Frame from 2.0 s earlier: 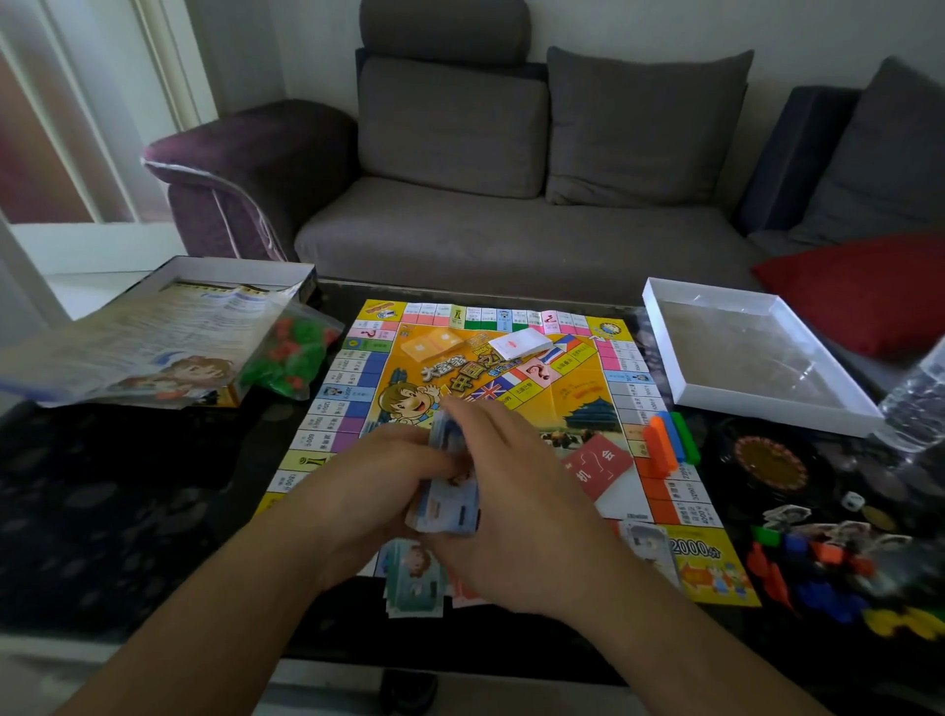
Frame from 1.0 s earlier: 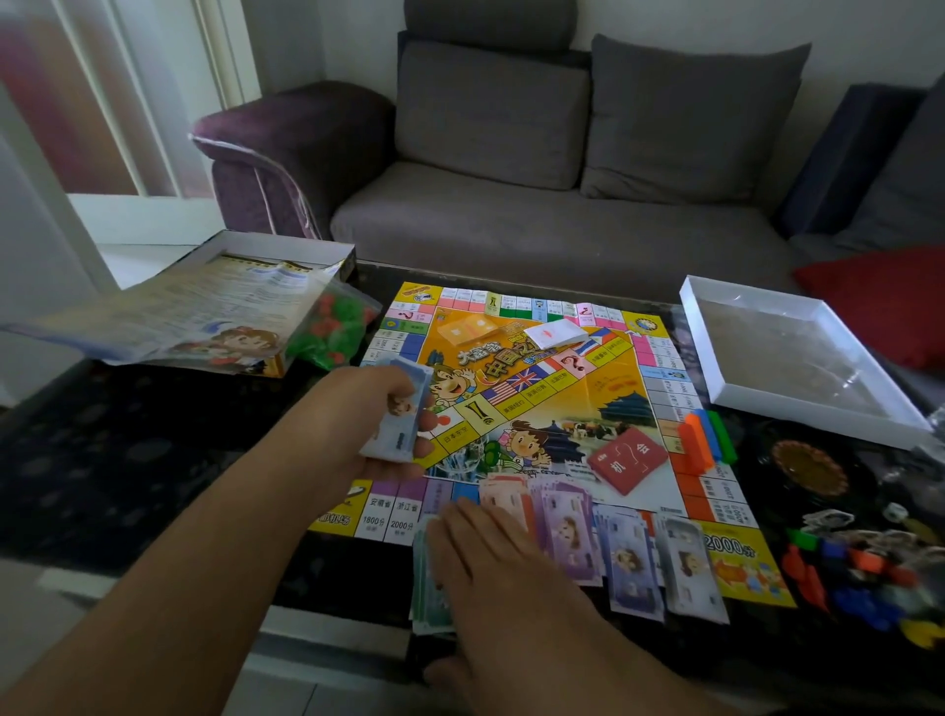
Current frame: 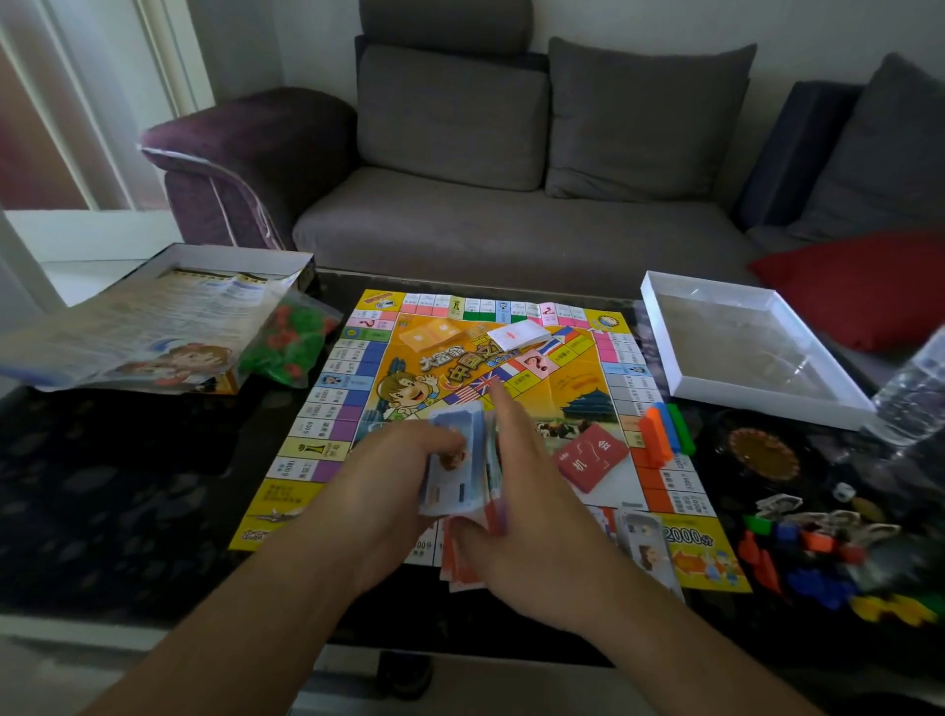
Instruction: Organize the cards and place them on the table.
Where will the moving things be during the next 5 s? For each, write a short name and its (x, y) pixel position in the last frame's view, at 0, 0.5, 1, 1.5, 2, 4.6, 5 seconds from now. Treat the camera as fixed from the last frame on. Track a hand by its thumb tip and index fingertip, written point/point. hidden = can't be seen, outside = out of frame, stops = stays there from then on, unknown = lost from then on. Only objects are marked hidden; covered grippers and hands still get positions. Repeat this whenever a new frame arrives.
play money stack with light blue top note: (455, 464) (434, 454) (407, 447) (409, 439) (450, 460) (489, 488) (485, 486)
red play money pile: (459, 561) (459, 561) (430, 608) (451, 584) (509, 462) hidden hidden
single red play banknote: hidden hidden hidden (463, 615) (461, 575) hidden hidden
left hand: (457, 451)/(471, 445) (446, 438)/(440, 435) (416, 437)/(410, 431) (415, 429)/(419, 422) (449, 435)/(481, 421) (525, 466)/(549, 486) (517, 475)/(532, 487)
right hand: (444, 515)/(496, 376) (454, 553)/(483, 394) (455, 622)/(446, 560) (489, 648)/(447, 560) (547, 496)/(489, 404) (465, 581)/(510, 393) (484, 573)/(499, 406)

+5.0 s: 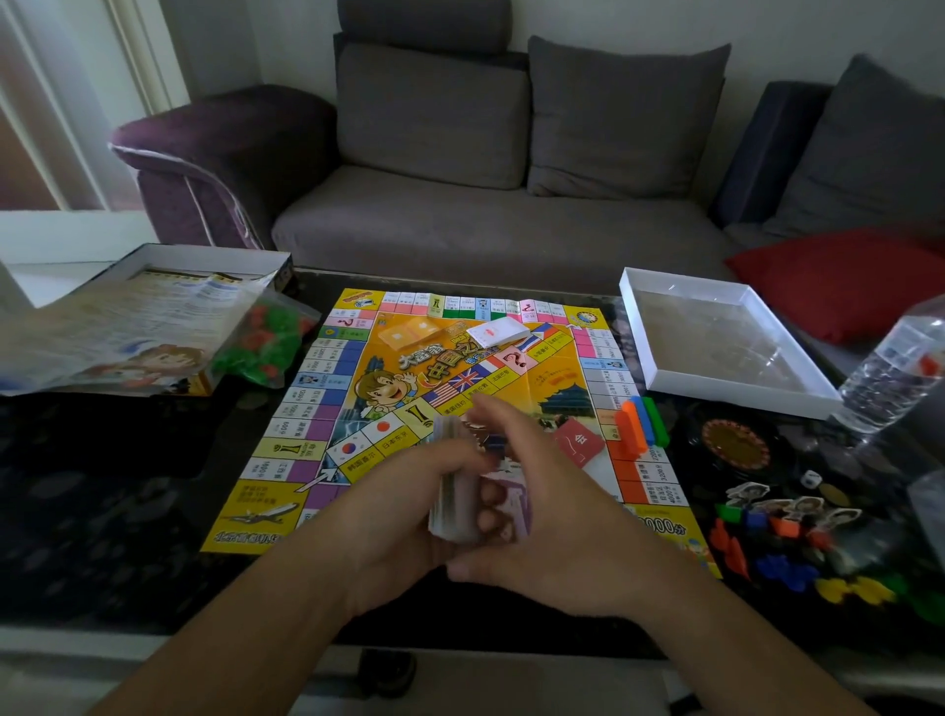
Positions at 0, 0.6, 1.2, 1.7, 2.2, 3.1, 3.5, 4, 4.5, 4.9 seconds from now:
play money stack with light blue top note: (455, 481) (407, 468) (408, 474) (459, 503) (468, 483) (508, 488) (522, 478) (483, 479) (489, 483) (531, 514)
purple play money pile: (511, 505) (488, 560) (480, 617) (501, 517) hidden hidden hidden hidden hidden hidden
blue-violet play money pile: (561, 565) (561, 565) (561, 565) (561, 565) (561, 565) (561, 565) (561, 565) (573, 570) (562, 628) (574, 531)
left hand: (487, 470)/(500, 481) (445, 442)/(447, 445) (434, 439)/(453, 448) (489, 465)/(509, 472) (494, 466)/(509, 478) (543, 464)/(561, 486) (548, 453)/(557, 480) (523, 460)/(503, 464) (523, 452)/(515, 474) (566, 470)/(577, 512)
right hand: (454, 567)/(469, 402) (471, 605)/(467, 487) (507, 682)/(456, 589) (489, 555)/(485, 406) (469, 555)/(503, 406) (485, 556)/(490, 429) (499, 551)/(505, 422) (523, 641)/(537, 488) outside/(532, 614) (554, 544)/(537, 432)

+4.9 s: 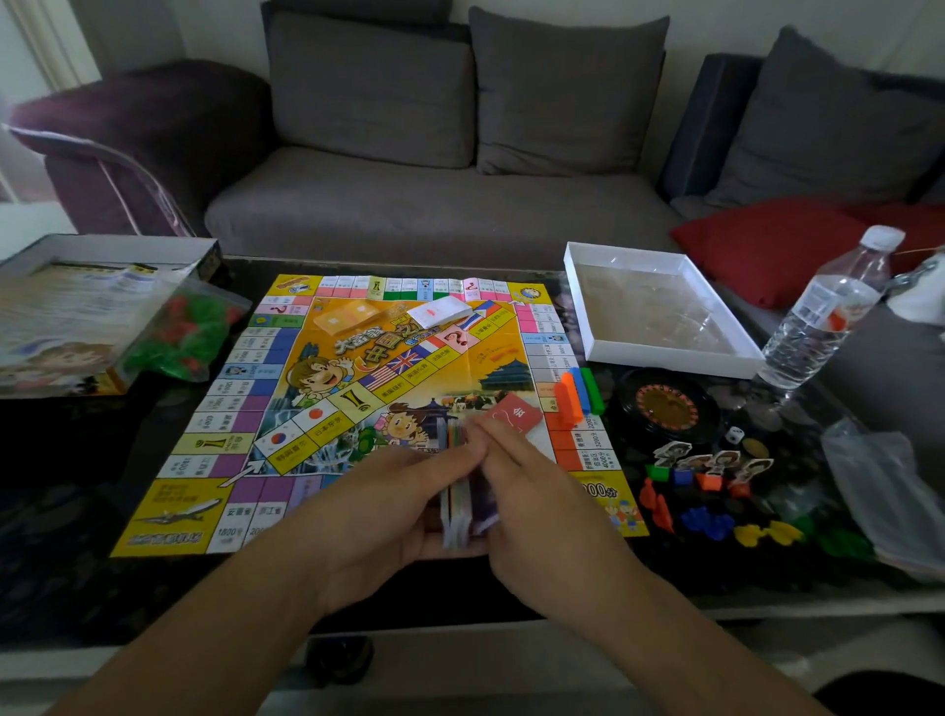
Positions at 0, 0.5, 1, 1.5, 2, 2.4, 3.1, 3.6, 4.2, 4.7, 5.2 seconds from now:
play money stack with light blue top note: (455, 487) (463, 462) (456, 469) (448, 462) (441, 471) (454, 477) (440, 463) (459, 478) (453, 456) (437, 455) (402, 370)
gray play money pile: (538, 515) (538, 515) (538, 515) (546, 571) (557, 537) (479, 485) hidden hidden hidden hidden hidden
left hand: (484, 441)/(501, 482) (488, 428)/(511, 461) (493, 441)/(509, 468) (480, 429)/(484, 459) (473, 427)/(482, 463) (482, 433)/(500, 459) (464, 399)/(497, 461) (499, 449)/(513, 459) (479, 447)/(501, 460) (457, 495)/(445, 434) (409, 410)/(384, 378)
right hand: (482, 516)/(460, 406) (440, 531)/(510, 359) (477, 556)/(467, 419) (527, 647)/(525, 488) (576, 579)/(520, 498) (479, 523)/(443, 418) (416, 522)/(434, 398) (429, 542)/(447, 403) (416, 525)/(437, 390) (442, 480)/(448, 429) (411, 393)/(423, 363)

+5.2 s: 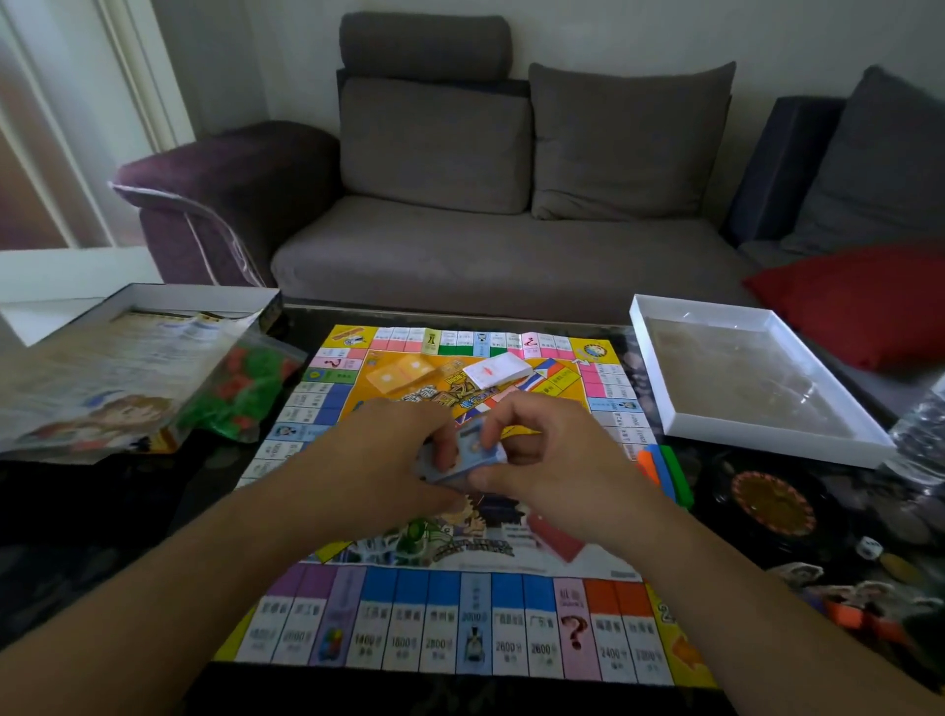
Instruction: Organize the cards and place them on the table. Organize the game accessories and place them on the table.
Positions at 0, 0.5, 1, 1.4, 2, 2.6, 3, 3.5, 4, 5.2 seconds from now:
play money stack with light blue top note: (462, 452) (388, 415) (385, 418) (372, 428) stops
black toy roulette wheel: (772, 502) (772, 502) (772, 502) (772, 502) (772, 502) (772, 502) (767, 497) (761, 492) (722, 466) (446, 503)
left hand: (470, 503)/(443, 464) (398, 428)/(369, 418) (406, 429)/(396, 417) (493, 492)/(474, 512) (564, 563)/(556, 584) (642, 631)/(643, 639) (634, 625)/(639, 628) (596, 582)/(600, 591) (532, 521)/(539, 525) (442, 465)/(454, 448)
right hand: (473, 484)/(489, 450) (519, 454)/(515, 440) (613, 451)/(588, 435) (639, 496)/(610, 503) (637, 586)/(615, 576) (800, 590)/(769, 597) (779, 543)/(760, 539) (726, 543)/(796, 460) (691, 538)/(735, 425) (475, 511)/(504, 437)

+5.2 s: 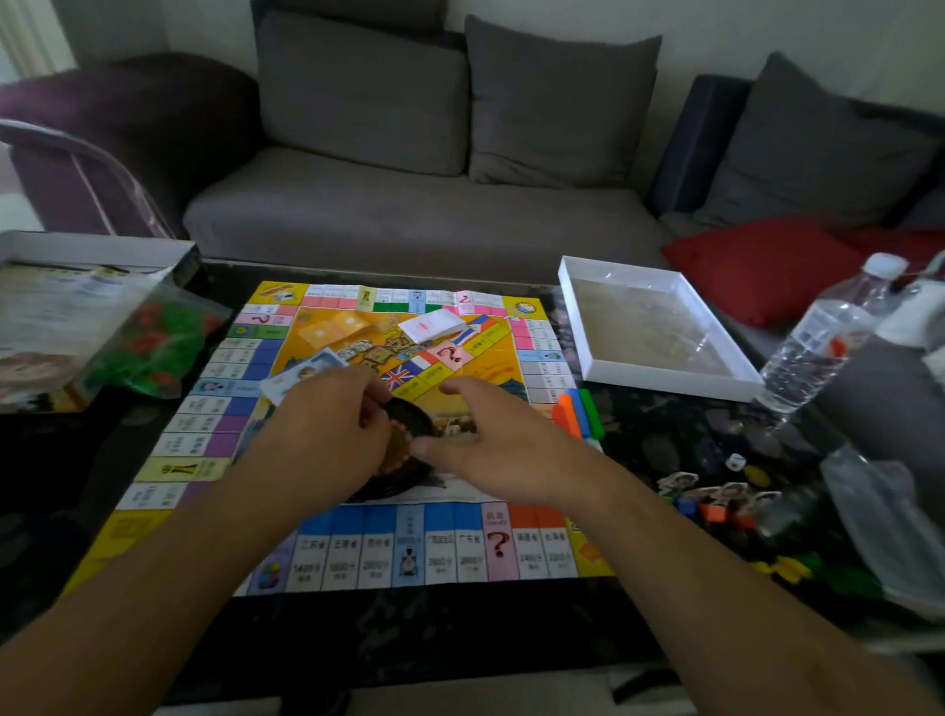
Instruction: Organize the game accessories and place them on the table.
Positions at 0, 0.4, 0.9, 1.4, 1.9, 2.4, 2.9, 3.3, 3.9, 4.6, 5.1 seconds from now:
character token with green base: (673, 486) (673, 486) (673, 486) (670, 477) (574, 483) (589, 503) (605, 525) hidden hidden (601, 500) (589, 507)
character token with blue base: (692, 502) (692, 502) (692, 502) (687, 479) (595, 486) (609, 500) (628, 508) (623, 503) (617, 498) (625, 504) (621, 513)
character token with orange base: (721, 505) (721, 505) (721, 505) (724, 489) (630, 495) (639, 508) (633, 518) (599, 537) stops
character token with red base: (752, 512) (752, 512) (752, 512) (748, 494) (653, 491) (663, 504) (661, 521) (628, 538) (630, 545) stops
left hand: (378, 406)/(389, 391) (499, 476)/(517, 475) (636, 496)/(643, 471) (692, 466)/(688, 476) (607, 480)/(599, 468) (613, 521)/(624, 485) (612, 548)/(602, 505) (593, 539)/(594, 536) (586, 461)/(606, 462) (611, 500)/(612, 492) (534, 456)/(563, 454)
right hand: (410, 444)/(438, 380) (574, 425)/(552, 429) (765, 522)/(745, 463) (734, 479)/(738, 480) (648, 483)/(652, 484) (660, 502)/(657, 497) (647, 510)/(643, 502) (631, 540)/(625, 521) (635, 505)/(620, 494) (627, 509)/(618, 510) (655, 440)/(644, 446)

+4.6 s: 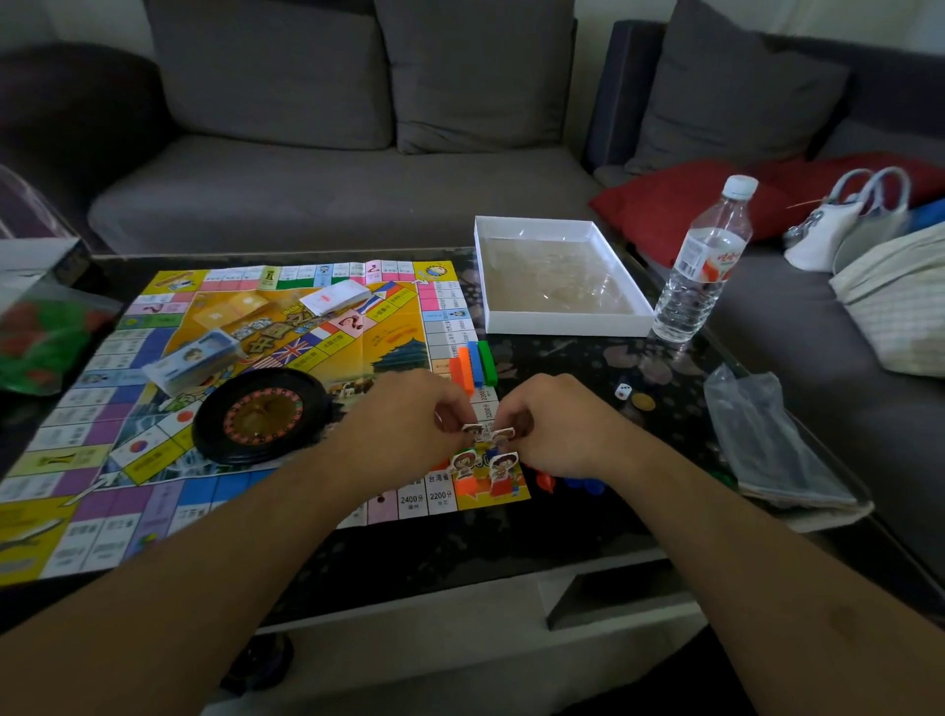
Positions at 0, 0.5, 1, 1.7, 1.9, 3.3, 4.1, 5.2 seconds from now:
green plastic stick: (487, 363) (487, 363) (411, 375) (263, 399) (263, 396) (247, 569) (247, 569) hidden
blue plastic stick: (475, 363) (475, 363) (461, 332) (235, 405) (208, 403) (415, 287) (459, 355) hidden
orange plastic stick: (465, 369) (465, 369) (458, 355) (227, 425) (203, 420) (268, 416) (288, 381) (323, 251)
red plastic stick: (456, 373) (456, 373) (460, 374) (200, 463) (181, 456) (261, 447) (285, 423) (203, 285)
left hand: (477, 436)/(479, 429) (408, 405)/(436, 400) (377, 395)/(393, 392) (242, 391)/(279, 400) (218, 391)/(245, 403) (285, 398)/(311, 410) (304, 393)/(336, 382) (210, 282)/(209, 272)
right hand: (502, 444)/(492, 446) (531, 378)/(523, 385) (440, 356)/(464, 346) (259, 403)/(267, 383) (258, 404)/(267, 384) (414, 312)/(421, 320) (303, 395)/(306, 384) (341, 257)/(334, 246)

